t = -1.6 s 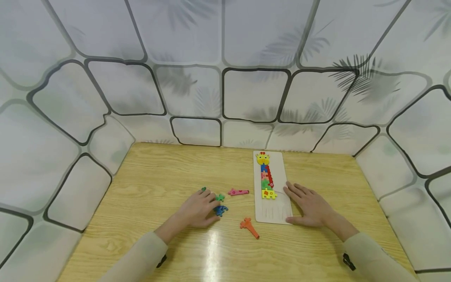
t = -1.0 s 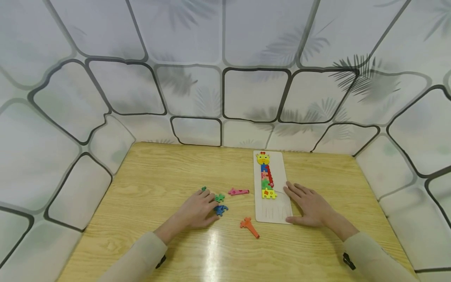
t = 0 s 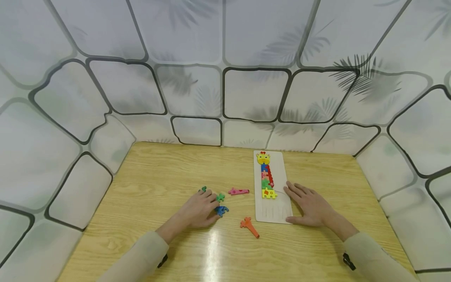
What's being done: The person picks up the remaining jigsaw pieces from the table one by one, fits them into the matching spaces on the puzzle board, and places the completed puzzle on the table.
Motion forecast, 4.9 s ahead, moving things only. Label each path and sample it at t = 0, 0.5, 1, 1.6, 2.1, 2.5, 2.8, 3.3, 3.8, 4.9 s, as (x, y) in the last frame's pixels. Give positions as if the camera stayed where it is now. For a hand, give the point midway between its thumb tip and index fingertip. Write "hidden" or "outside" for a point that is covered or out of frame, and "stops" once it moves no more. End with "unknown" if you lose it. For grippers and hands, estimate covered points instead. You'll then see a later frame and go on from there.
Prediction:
blue giraffe tail puzzle piece: (222, 211) (225, 211) (230, 209) (239, 206) (246, 204) (253, 202) (257, 202) (263, 201) (268, 199) (276, 198)
left hand: (219, 211) (222, 212) (228, 210) (237, 206) (245, 204) (250, 203) (254, 203) (260, 201) (265, 199) (273, 198)

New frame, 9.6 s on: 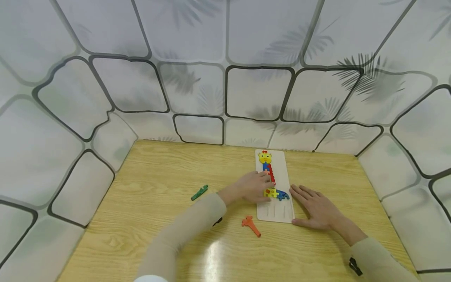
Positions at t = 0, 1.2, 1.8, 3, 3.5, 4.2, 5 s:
left hand: (272, 194) (259, 195) (249, 196) (241, 194) (240, 194) stops

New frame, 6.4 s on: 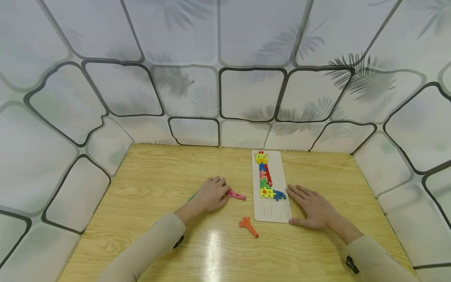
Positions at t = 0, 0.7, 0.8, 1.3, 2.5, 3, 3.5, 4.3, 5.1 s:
pink giraffe leg puzzle piece: (236, 195) (235, 196) (235, 196) (236, 196) (236, 196) (236, 195) (236, 195) (238, 196) (248, 197)
left hand: (230, 193) (230, 189) (231, 190) (237, 194) (235, 196) (235, 196) (235, 196) (237, 196) (248, 197)

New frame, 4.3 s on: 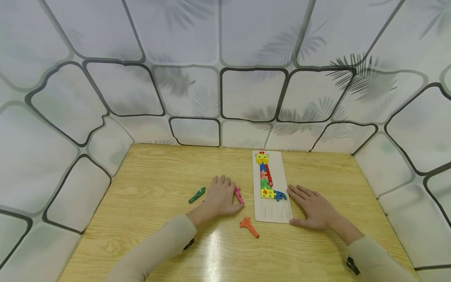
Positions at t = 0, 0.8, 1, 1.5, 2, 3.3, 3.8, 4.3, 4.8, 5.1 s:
pink giraffe leg puzzle piece: (239, 196) (248, 197) (250, 198) (254, 201) (257, 203) (263, 205) stops
left hand: (238, 196) (248, 197) (250, 198) (255, 201) (257, 202) (264, 206) stops

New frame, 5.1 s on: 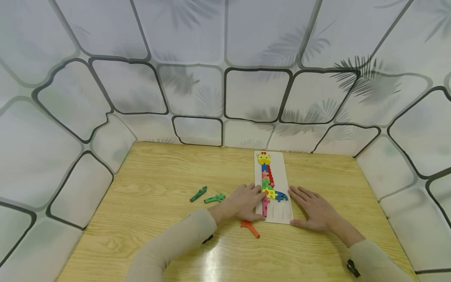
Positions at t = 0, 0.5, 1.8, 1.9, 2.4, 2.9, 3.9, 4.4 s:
left hand: (266, 206) (266, 206) (257, 205) (255, 205) (249, 204) (242, 202) (230, 201) (226, 201)

